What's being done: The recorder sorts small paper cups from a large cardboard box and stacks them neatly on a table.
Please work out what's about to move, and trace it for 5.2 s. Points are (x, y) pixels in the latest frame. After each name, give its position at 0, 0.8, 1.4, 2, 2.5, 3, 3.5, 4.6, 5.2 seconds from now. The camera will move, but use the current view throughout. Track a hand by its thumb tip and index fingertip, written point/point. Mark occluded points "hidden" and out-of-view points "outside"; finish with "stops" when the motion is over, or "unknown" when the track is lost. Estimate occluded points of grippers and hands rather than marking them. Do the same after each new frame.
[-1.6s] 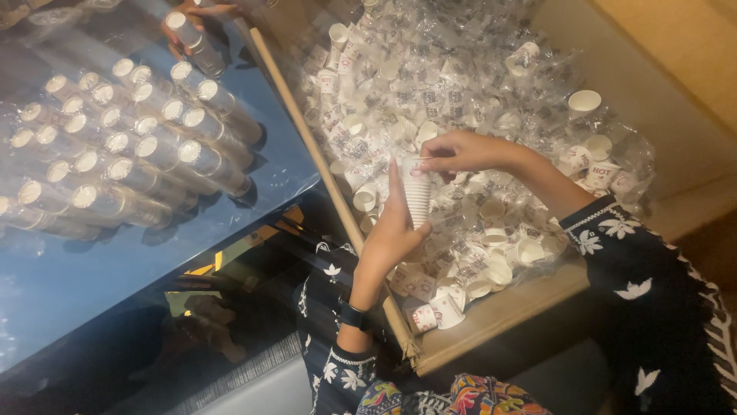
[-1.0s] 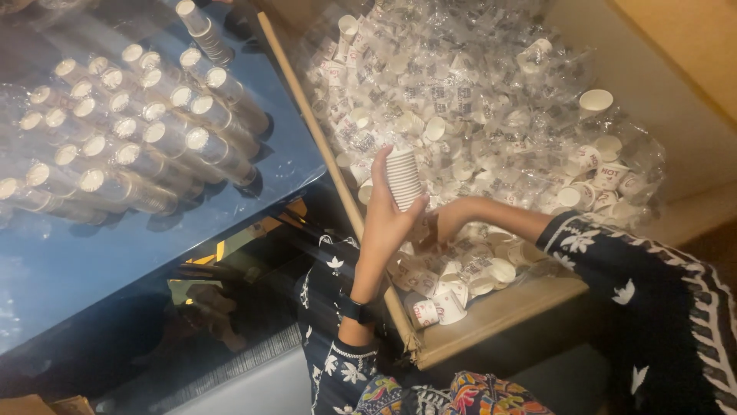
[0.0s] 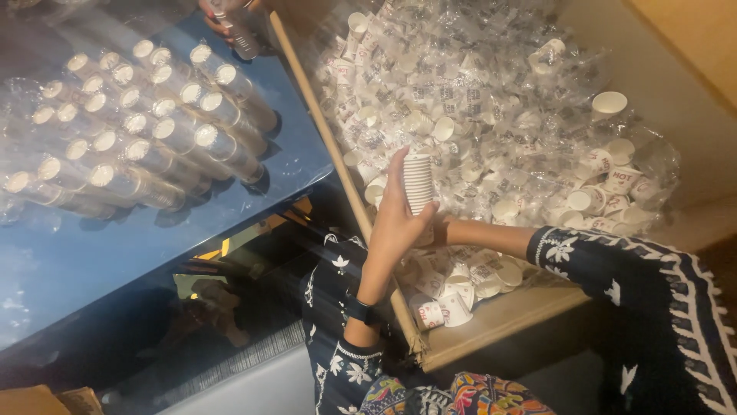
stack of white paper cups: (419, 187) (420, 191) (423, 195) (403, 190) (395, 192) (390, 192) (382, 199) (391, 191) (198, 221)
small white paper cup: hidden hidden hidden hidden (467, 171) (429, 134) (417, 146) (426, 149) hidden
left hand: (433, 205)/(401, 147) (438, 206)/(408, 149) (444, 210)/(408, 151) (432, 200)/(396, 149) (434, 204)/(392, 154) (433, 205)/(382, 147) (433, 208)/(389, 146) (429, 208)/(399, 151) (230, 188)/(245, 170)
right hand: (421, 216)/(415, 209) (425, 219)/(418, 211) (446, 162)/(431, 150) (436, 270)/(423, 262) (467, 186)/(474, 176) (432, 147)/(420, 145) (437, 164)/(424, 124) (428, 175)/(414, 137) (408, 180)/(394, 144)

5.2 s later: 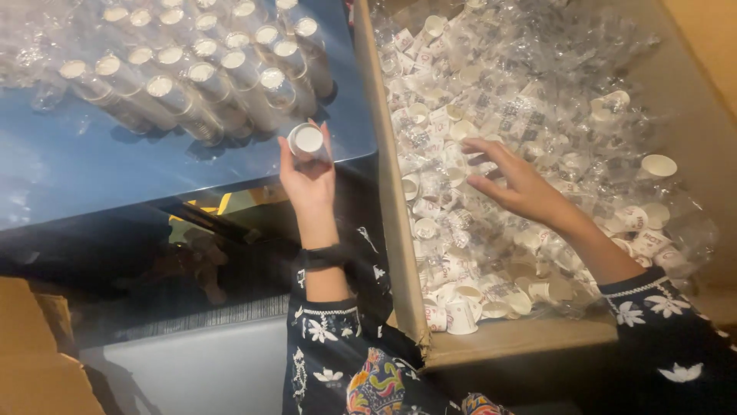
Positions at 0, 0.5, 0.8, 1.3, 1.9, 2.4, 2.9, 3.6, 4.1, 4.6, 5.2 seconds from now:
stack of white paper cups: (309, 148) (296, 140) (336, 135) (336, 135) (336, 135) (336, 135) (336, 135) (329, 137) (357, 138) stops
small white paper cup: hidden hidden hidden (433, 225) (424, 204) (444, 185) (275, 131) hidden hidden hidden hidden
clear plastic sleeve: hidden hidden hidden hidden hidden hidden hidden hidden hidden (470, 164) (450, 132)
left hand: (285, 139)/(302, 127) (282, 136)/(321, 135) (279, 165)/(344, 166) outside/(427, 263) outside/(537, 333) (411, 228)/(401, 189) (302, 130)/(275, 119) (338, 148)/(305, 130) (334, 193)/(301, 169) (344, 230)/(340, 213) (377, 179)/(370, 155)
right hand: (470, 182)/(464, 143) (465, 196)/(455, 169) (464, 197)/(453, 176) (447, 246)/(437, 228) (428, 209)/(423, 198) (439, 204)/(448, 173) (460, 188)/(454, 160) (479, 168)/(472, 159) (446, 214)/(438, 198) (467, 188)/(464, 157) (555, 205)/(515, 152)

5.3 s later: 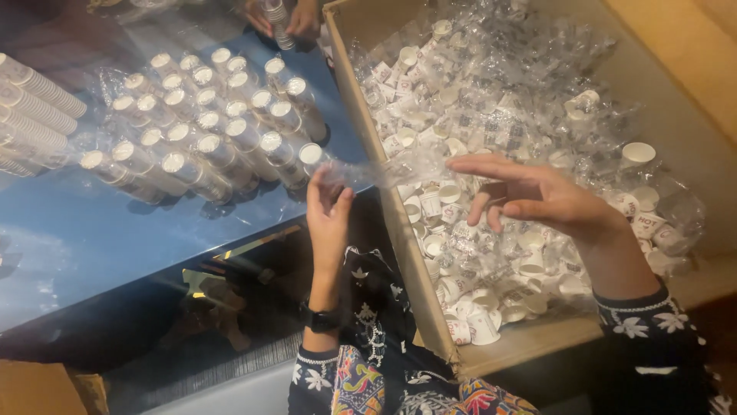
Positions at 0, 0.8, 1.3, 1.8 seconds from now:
clear plastic sleeve: (391, 171) (327, 266) (342, 259) (383, 200)
left hand: (348, 195)/(332, 172) (333, 220)/(335, 217) (326, 223)/(332, 218) (318, 209)/(333, 208)
right hand: (505, 212)/(460, 169) (340, 209)/(337, 215) (343, 210)/(338, 209) (339, 204)/(340, 212)

